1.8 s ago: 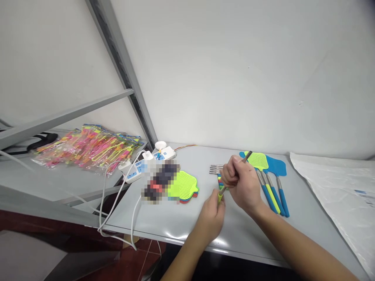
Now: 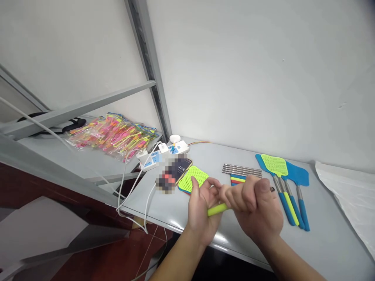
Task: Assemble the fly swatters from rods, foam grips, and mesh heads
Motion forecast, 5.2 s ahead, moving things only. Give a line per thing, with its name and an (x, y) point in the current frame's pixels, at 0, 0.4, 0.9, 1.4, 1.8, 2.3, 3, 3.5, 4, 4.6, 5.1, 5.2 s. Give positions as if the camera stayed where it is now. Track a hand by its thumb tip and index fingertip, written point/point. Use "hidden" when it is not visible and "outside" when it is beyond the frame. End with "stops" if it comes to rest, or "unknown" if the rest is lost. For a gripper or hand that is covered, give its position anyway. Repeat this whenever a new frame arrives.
yellow-green foam grip: (217, 209) (222, 207) (180, 218) (202, 235) hidden hidden hidden (222, 245) (219, 250) (214, 245) (206, 241) (207, 240)
telescopic metal rod: (249, 197) (234, 186) (173, 186) (203, 183) (248, 189) (248, 190) (247, 193) (242, 198) (262, 180) (280, 164) (303, 156) (296, 155)
yellow-green mesh swatter head: (193, 180) (193, 180) (194, 182) (240, 161) (285, 154) (280, 157) (269, 162) (256, 169) (295, 132) (347, 96) outside outside
left hand: (197, 177)/(218, 188) (225, 194)/(233, 218) (177, 191)/(183, 199) (204, 192)/(211, 210) (245, 197)/(252, 202) (244, 197)/(250, 211) (246, 200)/(241, 216) (245, 199)/(246, 213) (250, 205)/(249, 220) (247, 203)/(242, 221) stops
right hand: (264, 179)/(255, 213) (235, 166)/(228, 187) (200, 196)/(197, 185) (247, 176)/(245, 173) (277, 168)/(273, 176) (271, 172)/(273, 182) (261, 179)/(267, 198) (252, 185)/(258, 199) (268, 165)/(261, 177) (270, 170)/(261, 182) (299, 153)/(285, 165) (274, 168)/(263, 180)

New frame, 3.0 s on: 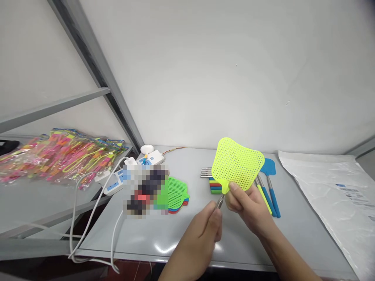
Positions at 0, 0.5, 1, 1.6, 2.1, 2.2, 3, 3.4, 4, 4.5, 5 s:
yellow-green foam grip: hidden (199, 271) (195, 279) (191, 274) (181, 272) (182, 271) hidden hidden hidden (213, 218) (227, 215)
telescopic metal rod: (220, 202) (216, 208) (232, 185) (246, 166) (263, 156) (258, 155) (313, 150) (300, 148) (323, 166) (313, 175) (321, 167)
yellow-green mesh swatter head: (237, 165) (228, 174) (255, 134) (289, 98) (341, 70) (327, 71) outside outside hidden hidden hidden
left hand: (219, 211)/(217, 229) (219, 208)/(222, 224) (224, 214)/(225, 231) (222, 212)/(219, 232) (220, 213)/(215, 234) (219, 213)/(217, 232) (225, 227)/(217, 249) (216, 218)/(211, 236) (219, 225)/(220, 245) (213, 216)/(212, 229) (224, 214)/(224, 227)
right hand: (231, 184)/(238, 203) (224, 192)/(232, 206) (235, 170)/(232, 182) (237, 174)/(232, 187) (259, 154)/(250, 166) (241, 171)/(234, 184) (295, 151)/(291, 172) (263, 170)/(251, 181) (292, 174)/(280, 184) (290, 175)/(284, 189) (254, 193)/(246, 206)

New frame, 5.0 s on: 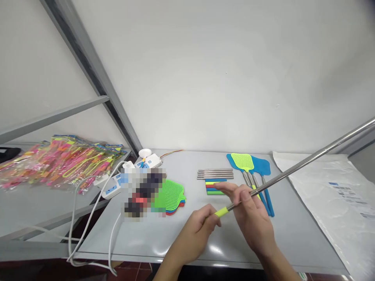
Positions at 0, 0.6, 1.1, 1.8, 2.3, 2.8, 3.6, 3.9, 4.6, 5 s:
yellow-green foam grip: (220, 213) (206, 214) (196, 215) (192, 214) (193, 213) (207, 208) (281, 185) (272, 182) (261, 186) (267, 189)
telescopic metal rod: (302, 164) (305, 169) (289, 171) (229, 194) (222, 189) (221, 197) (283, 169) (274, 170) (261, 174) (264, 176)
yellow-green mesh swatter head: hidden hidden outside (291, 156) (260, 150) (252, 163) (274, 141) (271, 153) (255, 159) (255, 159)
left hand: (216, 213)/(217, 225) (201, 216)/(200, 230) (191, 214)/(189, 228) (188, 212)/(186, 227) (188, 214)/(186, 229) (202, 208)/(202, 223) (255, 209)/(261, 203) (243, 209)/(250, 208) stops
right hand: (242, 191)/(235, 204) (267, 179)/(257, 198) (260, 175)/(239, 178) (244, 182)/(224, 176) (257, 154)/(249, 154) (242, 171)/(239, 158) (278, 184)/(270, 182) (273, 180)/(274, 177) (262, 184)/(263, 183) (263, 186)/(264, 185)

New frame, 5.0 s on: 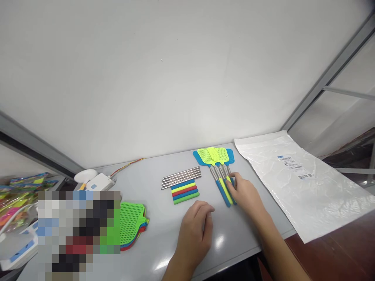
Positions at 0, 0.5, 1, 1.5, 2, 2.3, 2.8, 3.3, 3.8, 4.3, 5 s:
yellow-green foam grip: (233, 182) (231, 186) (235, 194) (231, 189) hidden hidden hidden hidden (231, 203) stops
green foam grip: (186, 198) (186, 198) (186, 198) (186, 198) (186, 198) (191, 201) (192, 204) (191, 208) (170, 237) (172, 233) (187, 217)
telescopic metal rod: (180, 173) (180, 173) (180, 173) (180, 173) (181, 175) (183, 175) (183, 174) (179, 154) (199, 184) (194, 186) (202, 185)
left hand: (209, 216)/(215, 214) (194, 217)/(201, 214) (191, 219)/(198, 217) (188, 222)/(194, 219) (161, 233)/(168, 223) (176, 218)/(179, 212) (179, 218)/(181, 216) (179, 221)/(181, 218) (170, 242)/(170, 243) (170, 238)/(173, 234) (185, 226)/(190, 226)
right hand: (229, 180)/(230, 178) (230, 186)/(230, 181) (234, 186)/(232, 187) (231, 188)/(230, 188) (181, 178)/(181, 181) (173, 175)/(174, 177) (172, 177)/(173, 178) (167, 160)/(167, 158) (187, 174)/(195, 188) (181, 180)/(190, 193) (196, 170)/(200, 189)

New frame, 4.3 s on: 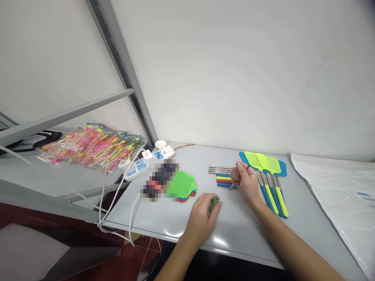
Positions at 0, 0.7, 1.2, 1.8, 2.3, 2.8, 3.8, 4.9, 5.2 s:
green foam grip: (214, 204) (228, 198) (231, 201) (233, 204) (232, 204) hidden hidden (241, 199) (239, 200)
telescopic metal rod: (240, 176) (252, 176) (259, 178) (255, 182) (246, 192) (246, 193) (241, 196) (271, 180) (264, 177)
left hand: (218, 203)/(219, 202) (231, 201)/(235, 204) (232, 204)/(236, 206) (234, 207)/(239, 206) (233, 207)/(239, 208) (233, 207)/(240, 209) (236, 211)/(245, 205) (231, 209)/(230, 218) (230, 212)/(227, 222)
right hand: (239, 163)/(242, 177) (259, 159)/(257, 176) (259, 158)/(263, 180) (250, 164)/(255, 184) (239, 180)/(244, 199) (234, 186)/(242, 203) (227, 191)/(235, 207) (267, 166)/(272, 184) (260, 164)/(266, 182)

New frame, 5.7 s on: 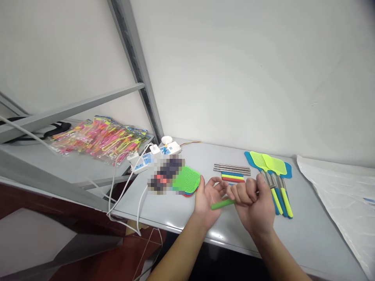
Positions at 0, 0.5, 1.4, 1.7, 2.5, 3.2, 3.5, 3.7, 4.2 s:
green foam grip: (222, 205) (221, 212) (212, 195) (178, 226) (187, 210) (230, 198) stops
telescopic metal rod: (249, 195) (254, 199) (221, 179) (179, 185) (178, 184) (238, 186) (236, 186) (236, 186) (233, 187)
green mesh swatter head: (187, 180) (187, 180) (187, 180) (187, 180) (199, 164) (275, 146) (268, 154) (270, 154) (265, 153)
left hand: (203, 174)/(220, 181) (206, 179)/(221, 189) (211, 185)/(217, 205) (182, 190)/(184, 204) (186, 186)/(189, 191) (241, 188)/(236, 200) (240, 189)/(235, 200) stops
right hand: (258, 175)/(257, 202) (244, 182)/(250, 209) (213, 167)/(212, 186) (191, 167)/(190, 170) (200, 156)/(208, 161) (290, 148)/(283, 138) (277, 158)/(274, 150) (276, 160)/(276, 151) (272, 158)/(270, 151)

